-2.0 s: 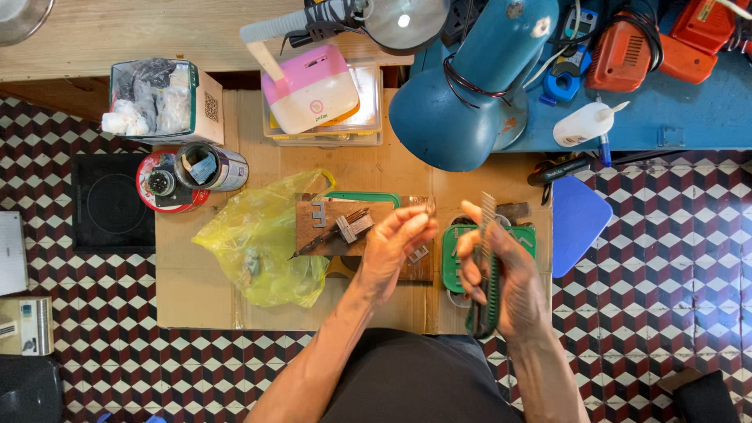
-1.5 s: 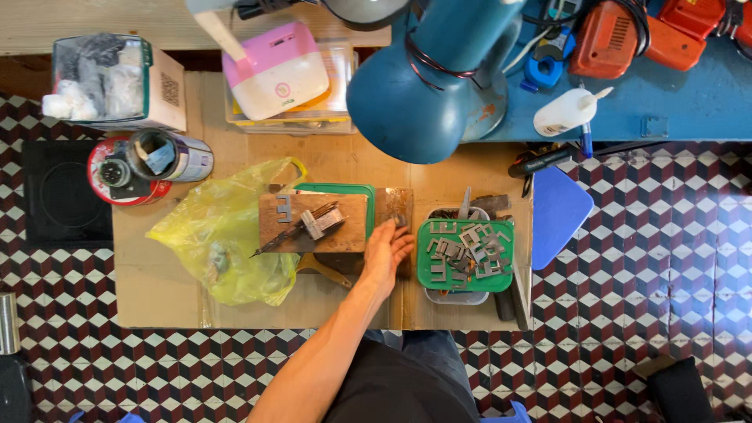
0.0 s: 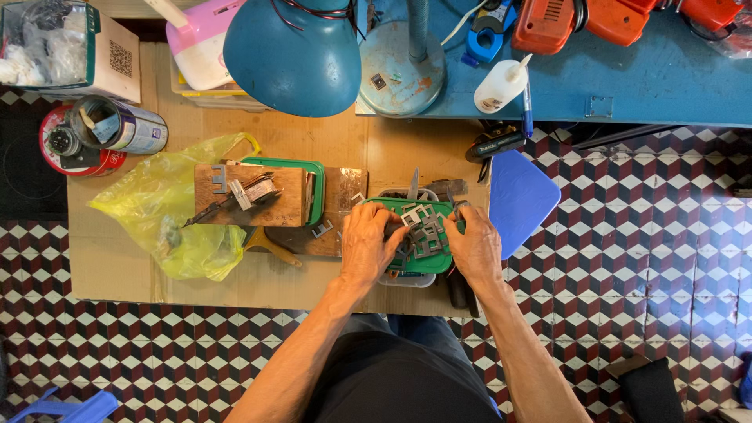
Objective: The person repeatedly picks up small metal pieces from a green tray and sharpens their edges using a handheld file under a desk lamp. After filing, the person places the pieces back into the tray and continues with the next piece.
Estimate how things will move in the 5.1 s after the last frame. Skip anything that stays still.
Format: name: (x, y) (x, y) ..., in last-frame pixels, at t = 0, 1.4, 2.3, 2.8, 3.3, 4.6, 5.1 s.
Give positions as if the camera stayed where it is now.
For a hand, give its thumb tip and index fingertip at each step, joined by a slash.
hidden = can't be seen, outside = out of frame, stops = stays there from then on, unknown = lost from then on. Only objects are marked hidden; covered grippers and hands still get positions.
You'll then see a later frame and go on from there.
green and black utility knife: (459, 221) (451, 214) hidden hidden (451, 262) (403, 233) (383, 257)
E-shaped metal piece: hidden hidden (402, 255) (401, 257) hidden (348, 240) (347, 236)
left hand: (405, 232)/(395, 218) (386, 215)/(384, 204) (383, 270)/(372, 248) (402, 277)/(392, 250) (375, 258)/(375, 249) (327, 244)/(336, 240) (326, 238)/(336, 236)
right hand: (445, 219)/(455, 219) (439, 212)/(446, 210) (412, 255)/(423, 247) (410, 247)/(421, 236) (432, 243)/(429, 244) (395, 233)/(403, 237) (366, 252)/(381, 254)

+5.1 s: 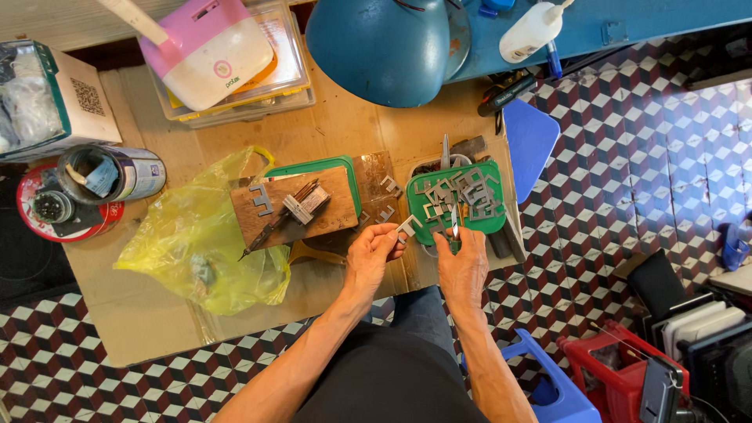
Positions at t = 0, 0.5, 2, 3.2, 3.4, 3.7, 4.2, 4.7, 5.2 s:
green and black utility knife: (455, 235) (463, 275) (453, 203) (458, 198) (454, 183) (449, 203) (429, 207) stops
E-shaped metal piece: (408, 226) (416, 231) (409, 198) (411, 161) (407, 148) (398, 145) (397, 140) (394, 140) hidden
left hand: (393, 233)/(397, 229) (400, 237)/(404, 233) (418, 203)/(412, 195) (417, 177)/(407, 149) (410, 162)/(399, 138) (399, 154)/(392, 130) (388, 141)/(403, 136) (385, 127)/(401, 135) (385, 128)/(401, 128)
right hand: (438, 236)/(450, 233) (455, 243)/(451, 242) (443, 206)/(455, 190) (428, 192)/(430, 181) (423, 175)/(426, 163) (452, 150)/(423, 137) (421, 144)/(389, 131) (419, 140)/(389, 136) (420, 141)/(390, 130)

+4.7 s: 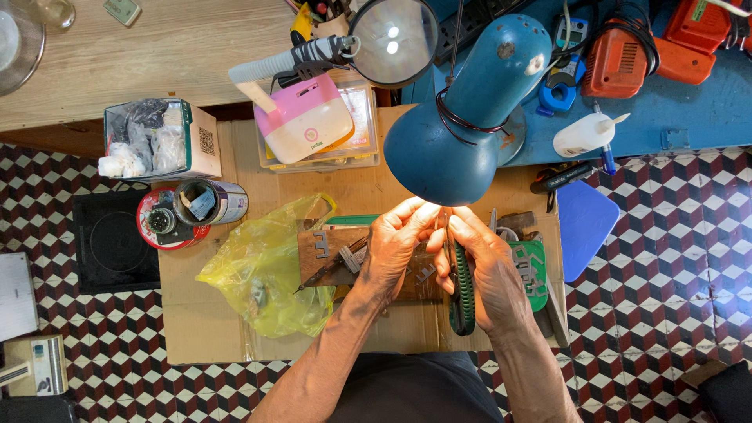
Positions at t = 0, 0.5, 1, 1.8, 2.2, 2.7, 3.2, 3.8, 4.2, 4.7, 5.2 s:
left hand: (432, 202)/(446, 210) (432, 203)/(447, 204) (429, 206)/(442, 203) (433, 212)/(442, 196) stops
right hand: (460, 220)/(434, 211) (461, 221)/(436, 205) (461, 221)/(433, 208) (462, 233)/(446, 204) stops

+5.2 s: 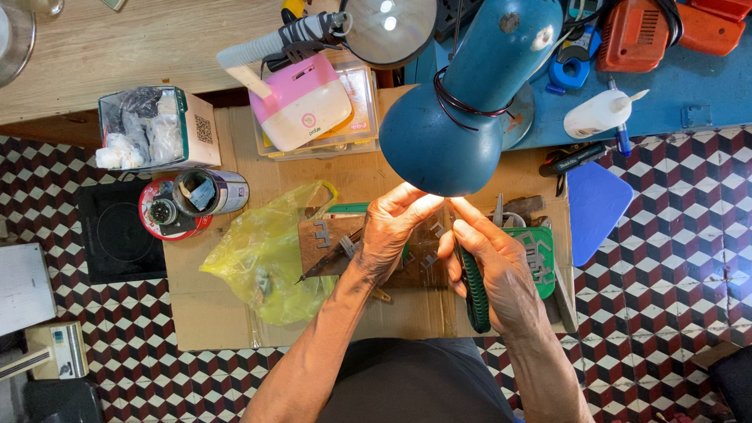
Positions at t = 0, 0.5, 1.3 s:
green and black utility knife: (474, 278) (483, 288) (469, 355)
E-shaped metal piece: hidden (412, 202) (427, 285)
left hand: (434, 199)/(442, 184) (411, 199)/(412, 193) (418, 280)/(420, 279)
right hand: (464, 226)/(451, 197) (481, 236)/(461, 212) (456, 333)/(456, 319)

